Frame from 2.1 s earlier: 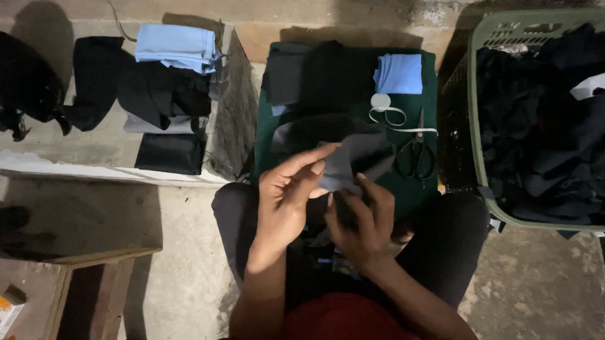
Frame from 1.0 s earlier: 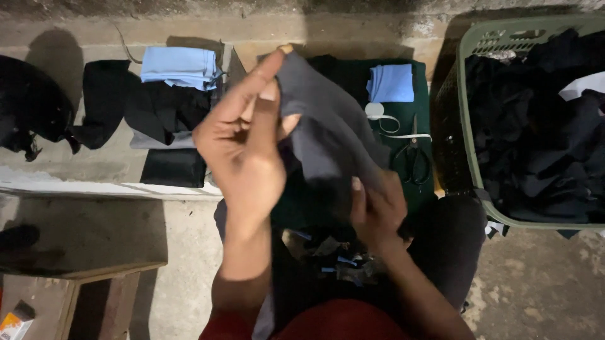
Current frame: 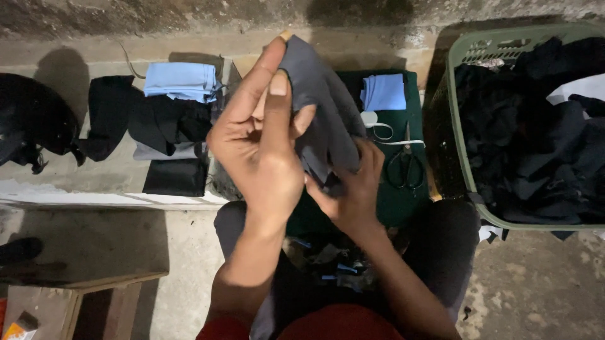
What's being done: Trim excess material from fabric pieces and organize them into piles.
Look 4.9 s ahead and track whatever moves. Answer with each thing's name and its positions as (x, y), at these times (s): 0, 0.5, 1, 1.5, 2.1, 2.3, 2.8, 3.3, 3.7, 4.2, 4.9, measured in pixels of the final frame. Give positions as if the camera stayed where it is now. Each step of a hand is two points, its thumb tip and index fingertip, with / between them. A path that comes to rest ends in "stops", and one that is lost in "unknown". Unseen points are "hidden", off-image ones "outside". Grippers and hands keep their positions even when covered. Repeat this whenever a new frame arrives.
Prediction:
dark gray fabric piece: (326, 127) (311, 131) (323, 174) (323, 174) (320, 201) (318, 210) (307, 193) (311, 191) (313, 190) (316, 188) (306, 189)
left hand: (280, 86)/(275, 48) (209, 55)/(191, 16) (269, 114)/(273, 105) (286, 136)/(280, 128) (251, 199)/(252, 194) (256, 183)/(257, 182) (266, 153)/(266, 156) (268, 153)/(270, 150) (268, 154)/(267, 154) (258, 151)/(257, 147) (271, 158)/(264, 154)
right hand: (306, 175)/(327, 155) (376, 177)/(381, 176) (372, 169)/(370, 169) (364, 170)/(371, 168) (409, 251)/(422, 252) (403, 234)/(404, 227) (346, 194)/(353, 171) (365, 191)/(378, 181) (372, 192)/(381, 186) (382, 178)/(389, 182) (346, 179)/(355, 160)

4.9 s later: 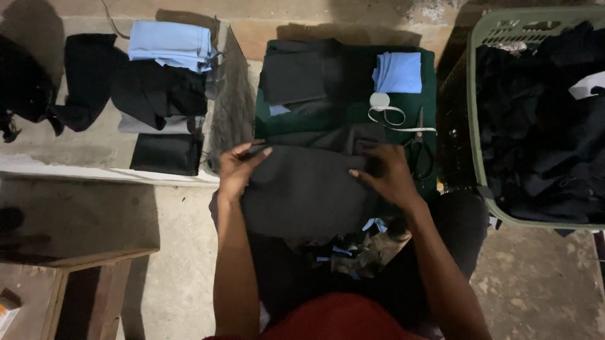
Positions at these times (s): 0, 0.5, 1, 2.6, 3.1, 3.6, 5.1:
dark gray fabric piece: (310, 182) (313, 185) (325, 206) (445, 218) (432, 197) (385, 179) (396, 173)
left hand: (272, 146)/(264, 141) (251, 165)/(246, 160) (250, 281)/(240, 271) (322, 190)/(324, 173) (263, 178)/(261, 165) (158, 154)/(173, 172) (207, 179)/(205, 185)
right hand: (354, 174)/(365, 154) (367, 186)/(371, 180) (458, 263)/(450, 235) (581, 178)/(572, 154) unknown

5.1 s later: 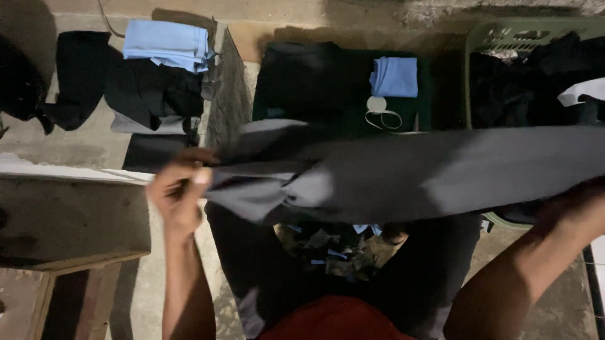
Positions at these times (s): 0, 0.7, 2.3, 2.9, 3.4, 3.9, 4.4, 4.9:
dark gray fabric piece: (388, 175) (357, 192) (327, 212) (361, 242) (351, 222) (347, 224) (345, 210) (347, 186)
left hand: (201, 179)/(199, 185) (170, 216)/(129, 199) (16, 236)/outside (79, 203)/(57, 194) (378, 160)/(358, 117) (348, 185)/(358, 148) (341, 183)/(340, 145) (337, 190)/(336, 175)

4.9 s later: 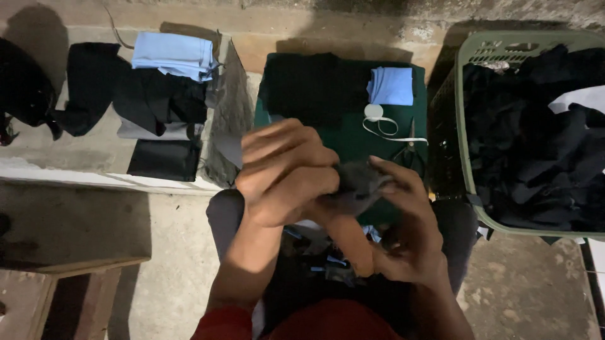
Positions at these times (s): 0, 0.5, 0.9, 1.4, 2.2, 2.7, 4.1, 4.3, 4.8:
dark gray fabric piece: (352, 189) (356, 200) (331, 192) (301, 191) (284, 184) (272, 193) (352, 196) (352, 220) (339, 163)
left hand: (342, 191)/(341, 178) (349, 196)/(338, 186) (308, 165)/(298, 168) (261, 162)/(220, 139) (149, 119)/(145, 129) (94, 109)/(115, 135) (211, 158)/(204, 171) (237, 145)/(236, 161) (239, 185)/(232, 173)
right hand: (361, 243)/(380, 190) (355, 230)/(372, 204) (339, 234)/(351, 235) (367, 233)/(358, 213) (412, 246)/(410, 240) (383, 250)/(391, 244) (506, 184)/(541, 175) (480, 155)/(497, 152) (466, 184)/(477, 170)

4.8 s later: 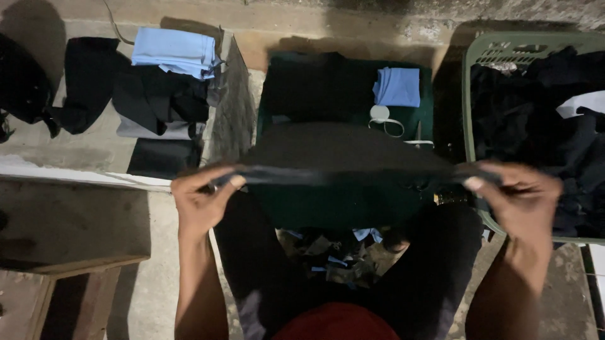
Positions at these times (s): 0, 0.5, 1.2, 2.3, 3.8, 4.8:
dark gray fabric piece: (345, 159) (336, 199) (352, 225) (332, 190) (333, 168) (331, 169)
left hand: (243, 180)/(237, 167) (274, 259)/(276, 253) (232, 270)/(228, 256) (259, 253)/(262, 239) (260, 140)/(260, 134) (317, 204)/(317, 166)
right hand: (473, 181)/(484, 167) (427, 251)/(420, 223) (486, 252)/(497, 240) (426, 237)/(420, 223) (406, 132)/(406, 134) (370, 198)/(368, 163)

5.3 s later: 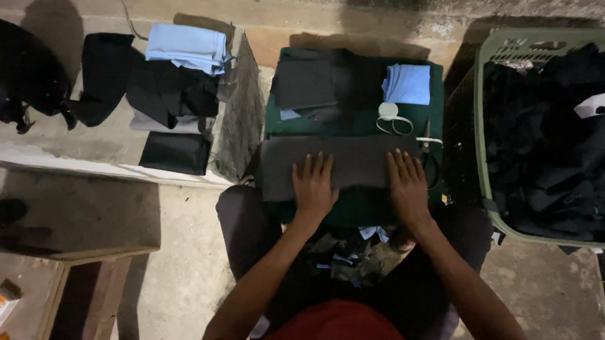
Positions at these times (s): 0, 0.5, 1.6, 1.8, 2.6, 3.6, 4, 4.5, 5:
dark gray fabric piece: (342, 165) (344, 144) (314, 157) (331, 186) (328, 189) (300, 156) stops
left hand: (334, 187)/(331, 155) (317, 143)/(323, 145) (291, 136)/(295, 149) (302, 142)/(303, 157) (316, 193)/(284, 184) (283, 166)/(259, 147) (302, 144)/(294, 125) (293, 141)/(269, 138) (294, 161)/(275, 139)
right hand: (396, 173)/(388, 153) (393, 161)/(384, 137) (337, 213)/(358, 177) (361, 158)/(365, 159) (342, 191)/(361, 177) (317, 173)/(334, 157) (300, 150)/(299, 132) (293, 169)/(305, 144) (299, 179)/(314, 153)

